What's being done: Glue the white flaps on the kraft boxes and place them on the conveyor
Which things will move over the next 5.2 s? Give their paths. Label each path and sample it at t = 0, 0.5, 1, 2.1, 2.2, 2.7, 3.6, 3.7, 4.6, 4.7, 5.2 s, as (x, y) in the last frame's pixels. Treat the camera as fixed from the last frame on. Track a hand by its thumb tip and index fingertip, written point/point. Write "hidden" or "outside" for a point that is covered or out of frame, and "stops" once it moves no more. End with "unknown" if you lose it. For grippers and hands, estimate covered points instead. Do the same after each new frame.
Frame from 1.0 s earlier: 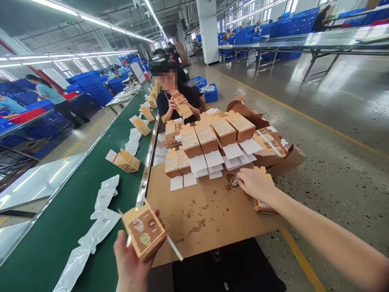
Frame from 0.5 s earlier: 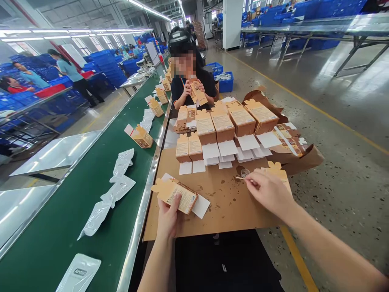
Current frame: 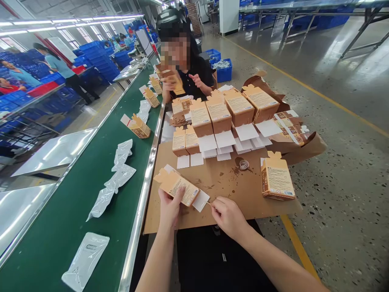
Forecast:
kraft box with white flaps: (179, 188) (197, 197) (138, 204) (123, 148) stops
kraft box with white flaps: hidden (164, 143) (164, 143) (161, 146) (151, 160) (181, 189) (190, 195) (193, 198) (109, 197) (111, 191) (111, 191)
cotton swab: (210, 204) (227, 209) (236, 206) (259, 201) (255, 190) (244, 163) (224, 204) (227, 206) (232, 201) (239, 202) (252, 200)
left hand: (182, 186)/(171, 182) (199, 202)/(178, 196) (160, 198)/(133, 203) (162, 146)/(158, 151) (155, 162)/(154, 164) (186, 191)/(181, 186) (201, 201)/(184, 191) (203, 202)/(185, 192) (135, 196)/(103, 203) (128, 199)/(92, 211) (165, 148)/(163, 152)
right hand: (215, 205)/(215, 217) (231, 209)/(230, 219) (240, 209)/(240, 219) (268, 205)/(265, 213) unknown

